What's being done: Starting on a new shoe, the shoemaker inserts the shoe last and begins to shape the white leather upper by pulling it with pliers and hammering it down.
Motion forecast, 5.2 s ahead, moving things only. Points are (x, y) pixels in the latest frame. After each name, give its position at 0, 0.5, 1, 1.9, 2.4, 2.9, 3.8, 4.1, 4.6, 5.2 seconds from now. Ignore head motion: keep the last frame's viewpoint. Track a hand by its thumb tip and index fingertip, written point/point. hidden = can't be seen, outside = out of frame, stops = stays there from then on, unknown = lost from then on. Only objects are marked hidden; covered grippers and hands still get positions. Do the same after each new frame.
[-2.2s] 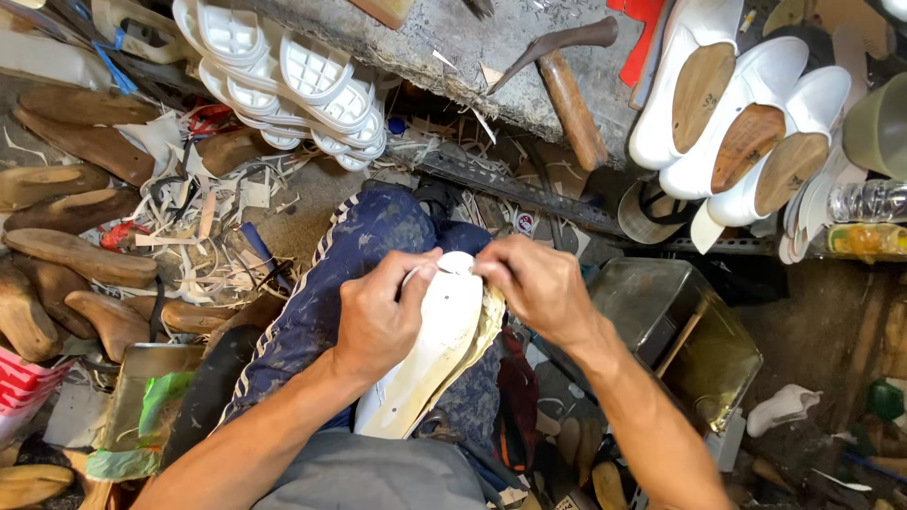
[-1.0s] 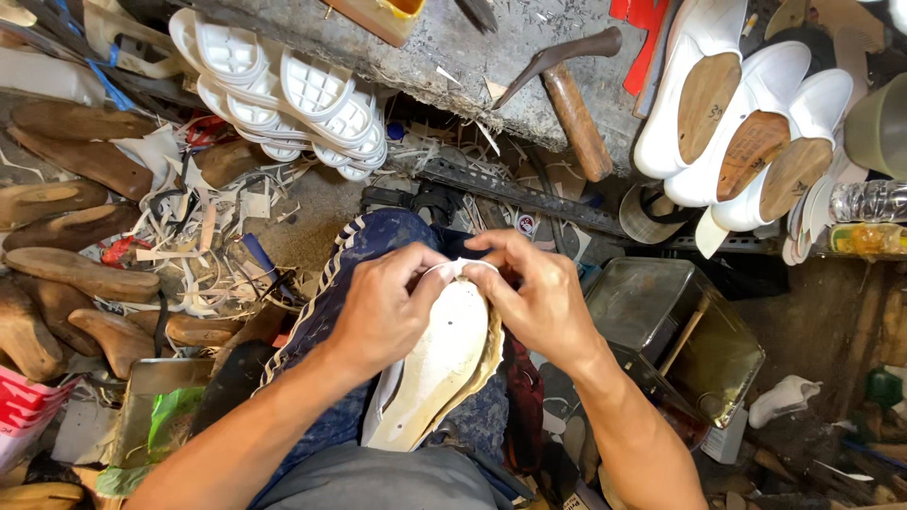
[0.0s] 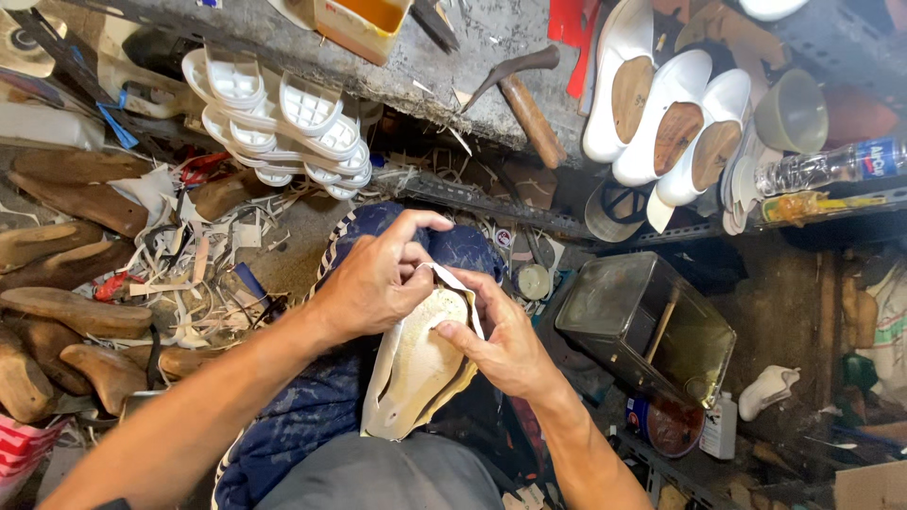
white leather shoe upper: (451, 374) (451, 367) (335, 331) (309, 369) (533, 298) (565, 357) (257, 264) (258, 252) (237, 228) (281, 297)
wooden shoe last with insole: (419, 357) (421, 344) (404, 341) (365, 356) (330, 397) (408, 310) stops
left hand: (426, 278)/(449, 229) (430, 361)/(400, 296) (262, 295)/(274, 267) (264, 299)/(289, 296) (335, 354)/(369, 302) (372, 280)/(373, 236) (171, 250)/(265, 218) (166, 236)/(266, 212) (157, 237)/(240, 198) (214, 345)/(279, 269)
right hand: (442, 331)/(448, 274) (463, 310)/(450, 288) (415, 370)/(423, 309) (366, 501)/(378, 433) (671, 335)/(632, 349) (653, 297)/(627, 291) (342, 20)/outside (355, 68)/(367, 5) (387, 93)/(403, 80) (384, 298)/(362, 280)

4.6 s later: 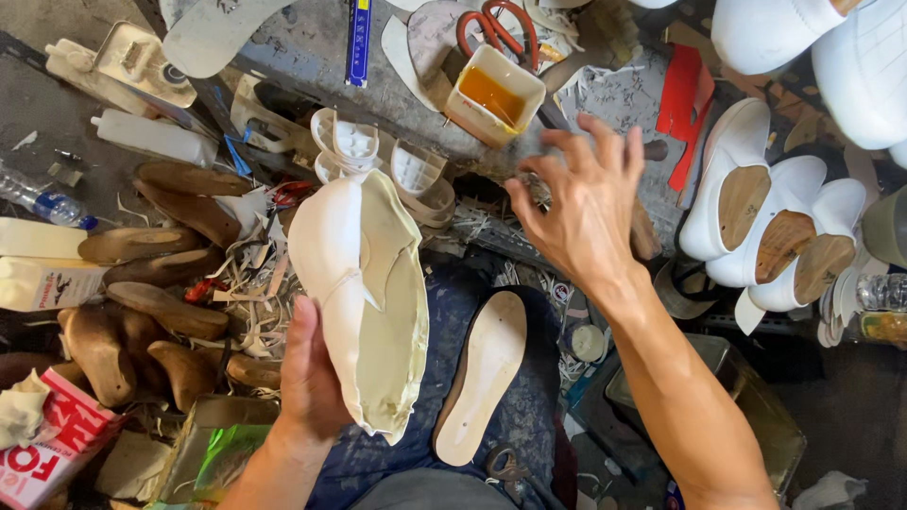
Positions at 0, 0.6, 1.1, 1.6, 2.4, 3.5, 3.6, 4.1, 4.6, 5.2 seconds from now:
white leather shoe upper: (360, 300) (403, 387) (385, 413) (371, 368) (335, 303) (334, 333) (340, 343) (231, 343) (254, 496) outside
left hand: (300, 310)/(361, 266) (353, 440)/(395, 350) (306, 434)/(396, 343) (289, 372)/(373, 314) (267, 321)/(317, 289) (260, 432)/(331, 316) (268, 452)/(335, 331) (197, 479)/(257, 416) outside/(293, 378) outside/(205, 476)
right hand: (512, 188)/(528, 176) (496, 402)/(477, 381) (486, 442)/(462, 422) (502, 466)/(464, 464) (495, 123)/(509, 94) (483, 452)/(456, 437) (490, 473)/(466, 454) outside/(444, 509) outside/(433, 497) outside/(427, 501)

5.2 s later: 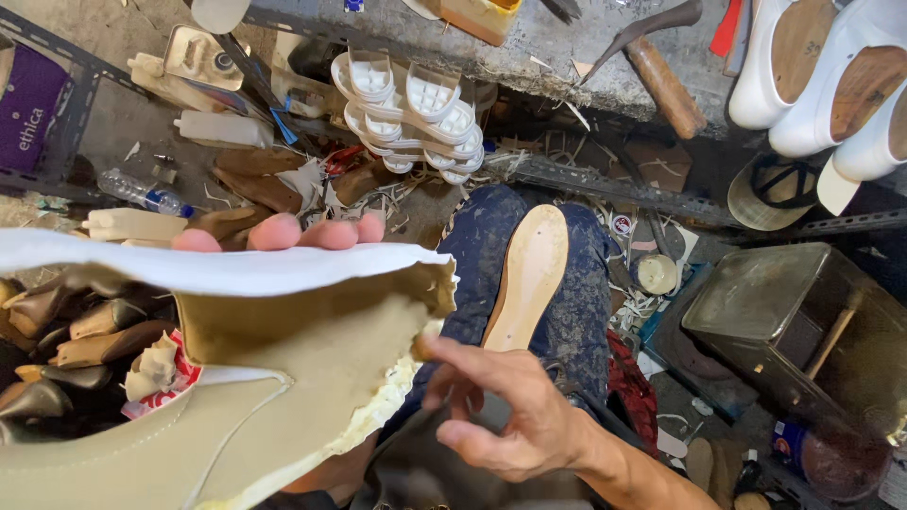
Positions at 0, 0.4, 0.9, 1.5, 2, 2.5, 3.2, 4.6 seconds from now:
white leather shoe upper: (241, 354) (238, 379) (392, 366) (431, 316) (440, 320) (442, 301) (385, 283) (373, 273)
left hand: (196, 312)/(196, 255) (117, 361)/(123, 309) (316, 398)/(291, 329) (462, 339)/(464, 293) (473, 336)/(492, 308) (472, 308)/(489, 290) (420, 267)/(401, 231) (401, 276)/(325, 233)
right hand: (442, 434)/(431, 346) (414, 499)/(385, 418) (487, 350)/(495, 250) (553, 305)/(551, 253) (550, 330)/(527, 308) (547, 366)/(514, 351) (556, 271)/(582, 225) (578, 279)/(568, 250)

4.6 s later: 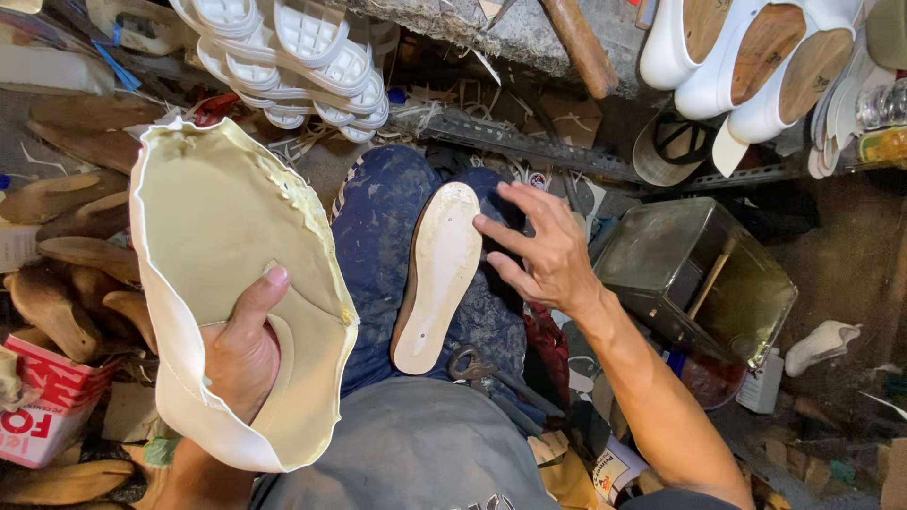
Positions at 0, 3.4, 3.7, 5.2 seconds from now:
white leather shoe upper: (238, 276) (494, 325) (426, 346) (439, 338)
left hand: (278, 277)/(158, 230) (498, 351)/(523, 284) (403, 399)/(412, 381) (416, 332)/(424, 286)
right hand: (492, 259)/(480, 227) (548, 317)/(544, 323) (543, 298)/(536, 292) (573, 320)/(575, 296)

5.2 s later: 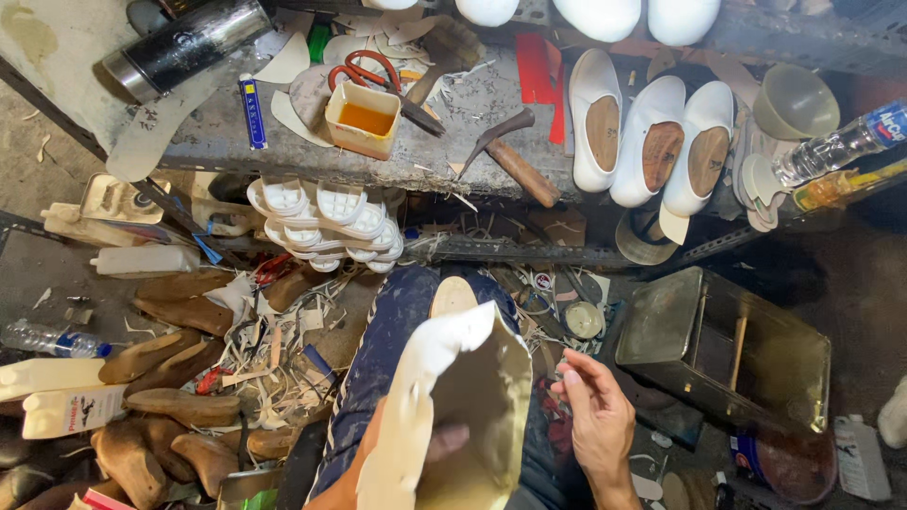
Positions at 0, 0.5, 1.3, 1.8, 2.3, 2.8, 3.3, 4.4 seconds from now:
white leather shoe upper: (453, 411) (443, 313) (605, 284) (619, 261) (649, 222) (626, 206) (434, 325) (425, 323)
wooden shoe last with insole: (453, 297) (453, 297) (452, 338) (433, 319) (428, 317) (445, 322) (497, 325) (491, 333)
left hand: (431, 405)/(436, 368) (435, 335)/(364, 289) (477, 390)/(421, 328) (446, 352)/(450, 336) (434, 341)/(445, 328) (434, 391)/(451, 394) (343, 336)/(367, 323) (343, 335)/(347, 335)
right hand: (571, 379)/(569, 358) (463, 467)/(500, 414) (643, 415)/(653, 411) (676, 382)/(691, 375) (700, 343)/(720, 336) (688, 320)/(717, 302) (525, 335)/(527, 300) (502, 343)/(501, 305)

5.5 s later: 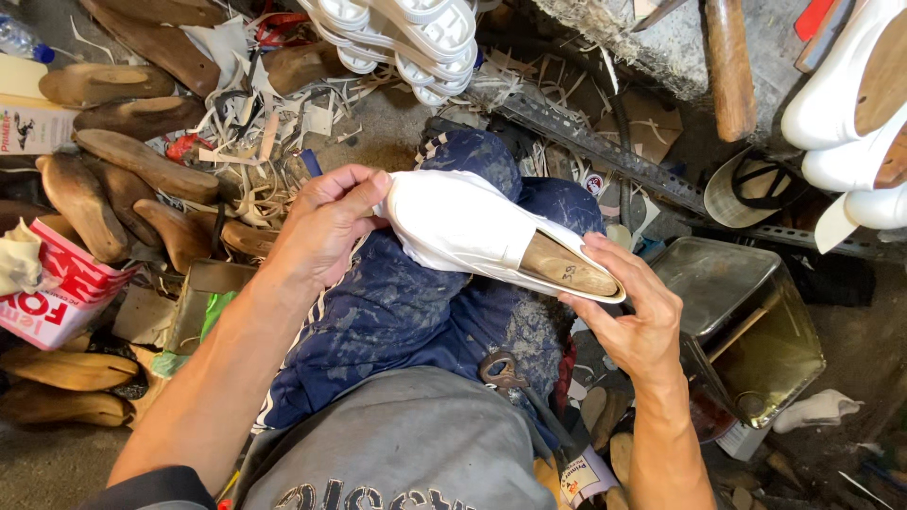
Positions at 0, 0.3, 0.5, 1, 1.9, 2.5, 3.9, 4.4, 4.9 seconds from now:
white leather shoe upper: (482, 231) (478, 229) (478, 226) (484, 229) (482, 228) (484, 237) (416, 228) (453, 230) (485, 229)
wooden shoe last with insole: (560, 265) (560, 263) (552, 261) (548, 265) (539, 254) (547, 267) (460, 285) (526, 282) (546, 246)
left hand: (389, 180)/(391, 189) (386, 180)/(385, 186) (377, 182)/(377, 185) (375, 181)/(380, 189) (369, 181)/(372, 189) (374, 187)/(377, 196) (383, 122)/(383, 127) (380, 133)/(382, 142) (367, 191)/(371, 197)
right hand: (561, 297)/(586, 259) (562, 295)/(587, 257) (563, 294)/(590, 255) (571, 297)/(594, 257) (633, 289)/(608, 265) (587, 312)/(610, 281) (455, 350)/(489, 332) (550, 345)/(581, 314) (598, 289)/(643, 236)

